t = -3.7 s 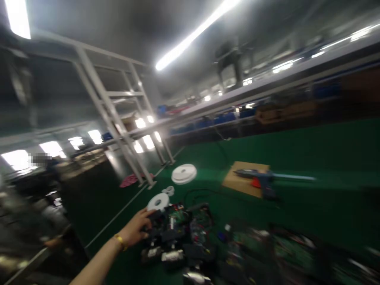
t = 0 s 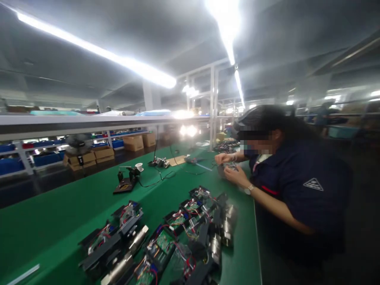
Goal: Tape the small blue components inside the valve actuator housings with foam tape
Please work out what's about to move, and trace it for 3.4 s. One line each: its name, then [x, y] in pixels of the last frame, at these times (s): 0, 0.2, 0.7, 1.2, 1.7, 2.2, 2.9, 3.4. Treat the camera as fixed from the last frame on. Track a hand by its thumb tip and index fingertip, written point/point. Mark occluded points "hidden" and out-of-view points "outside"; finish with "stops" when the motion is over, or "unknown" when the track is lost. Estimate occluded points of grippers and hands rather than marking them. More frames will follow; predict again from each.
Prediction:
right hand: [207, 171]/[198, 174] [212, 186]/[203, 175] [214, 181]/[206, 177] outside outside outside outside outside

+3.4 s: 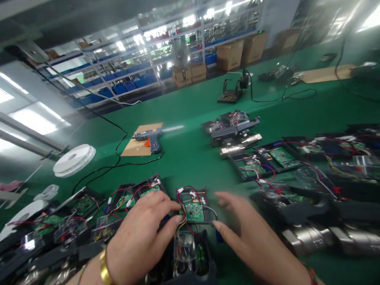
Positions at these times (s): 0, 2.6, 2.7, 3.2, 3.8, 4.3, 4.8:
white foam tape roll: [24, 218] outside [64, 256] [161, 175] [172, 173] [172, 181] [175, 187]
valve actuator with open housing: [191, 237] [187, 268] stops
small blue component: [219, 236] hidden [204, 197] [214, 199] [202, 207] [211, 192] [209, 195]
left hand: [179, 215]/[183, 212] outside/[7, 191] [27, 247]/[71, 185] [186, 194]/[182, 164] [190, 182]/[182, 158] [186, 187]/[184, 164] [195, 199]/[196, 172]

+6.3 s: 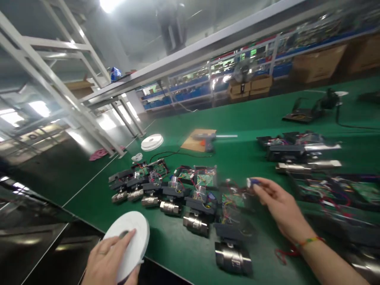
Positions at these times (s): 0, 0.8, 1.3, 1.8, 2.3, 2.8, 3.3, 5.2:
white foam tape roll: [126, 241] [140, 227] [146, 220] stops
valve actuator with open housing: [233, 222] [233, 222] [233, 222] [245, 221] [245, 225] [242, 224] [240, 223] hidden
small blue component: [253, 182] [246, 185] [243, 187] [246, 196] [247, 202] [248, 208] [246, 208] hidden
left hand: [133, 255]/[136, 230] [243, 186]/[245, 176] [240, 188]/[244, 179] [246, 200]/[242, 199] [249, 210]/[249, 210] [245, 210]/[243, 207] [246, 210]/[242, 206] [221, 214]/[218, 203]
right hand: [253, 185]/[251, 180] [249, 189]/[240, 188] [250, 186]/[244, 182] [245, 187]/[245, 190] [244, 187]/[240, 190] [243, 188]/[238, 189] [247, 189]/[238, 187] [235, 193]/[224, 174]

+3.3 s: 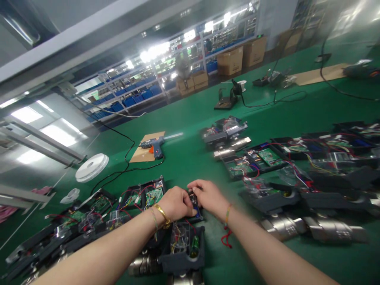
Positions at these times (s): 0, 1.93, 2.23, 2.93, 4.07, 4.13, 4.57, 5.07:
valve actuator with open housing: [184, 240] hidden [217, 235] stops
valve actuator with open housing: [152, 202] [159, 218] [164, 222] [167, 232] [175, 234] stops
small blue component: [154, 220] [154, 220] [154, 220] hidden [160, 211] [160, 211] [161, 214] [163, 218]
left hand: [194, 214]/[189, 212] [169, 234]/[164, 223] [164, 244]/[163, 235] [158, 260]/[162, 263] [157, 213]/[162, 210] [157, 214]/[162, 210] [156, 216]/[162, 211] [157, 222]/[163, 215]
right hand: [193, 189]/[186, 189] [172, 208]/[156, 192] [173, 209]/[160, 190] [166, 238]/[164, 234] [171, 219]/[170, 215] [171, 220]/[171, 217] [173, 224]/[173, 220] [172, 223]/[174, 222]

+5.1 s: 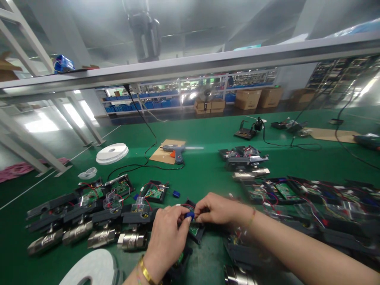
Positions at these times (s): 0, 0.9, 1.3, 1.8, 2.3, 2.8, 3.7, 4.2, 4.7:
white foam tape roll: [89, 275] [97, 284] [89, 281] [91, 279] [178, 201] [179, 205] [175, 192] hidden hidden
small blue component: [190, 215] [185, 228] [182, 234] [188, 226] [209, 214] [214, 204] [210, 199] [192, 205] [193, 210]
left hand: [186, 217]/[191, 213] [112, 262]/[95, 257] [112, 270]/[94, 262] outside/[97, 273] [191, 210]/[190, 198] [192, 209]/[192, 196] [194, 202]/[191, 183] unknown

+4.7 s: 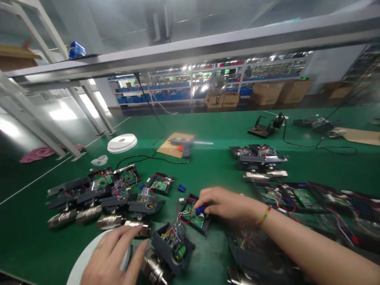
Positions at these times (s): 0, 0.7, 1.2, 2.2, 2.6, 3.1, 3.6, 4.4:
valve actuator with open housing: [178, 237] [196, 216] [198, 214] [199, 214] [193, 216] [181, 230] [200, 220] [201, 218]
small blue component: [200, 211] [204, 219] [206, 227] [205, 225] [206, 224] hidden hidden hidden
right hand: [205, 213]/[193, 213] [208, 212]/[205, 213] [212, 217]/[209, 216] [213, 220]/[208, 218] [213, 221]/[209, 221] [199, 234]/[191, 200] [216, 214]/[199, 186] [178, 191]/[178, 185]

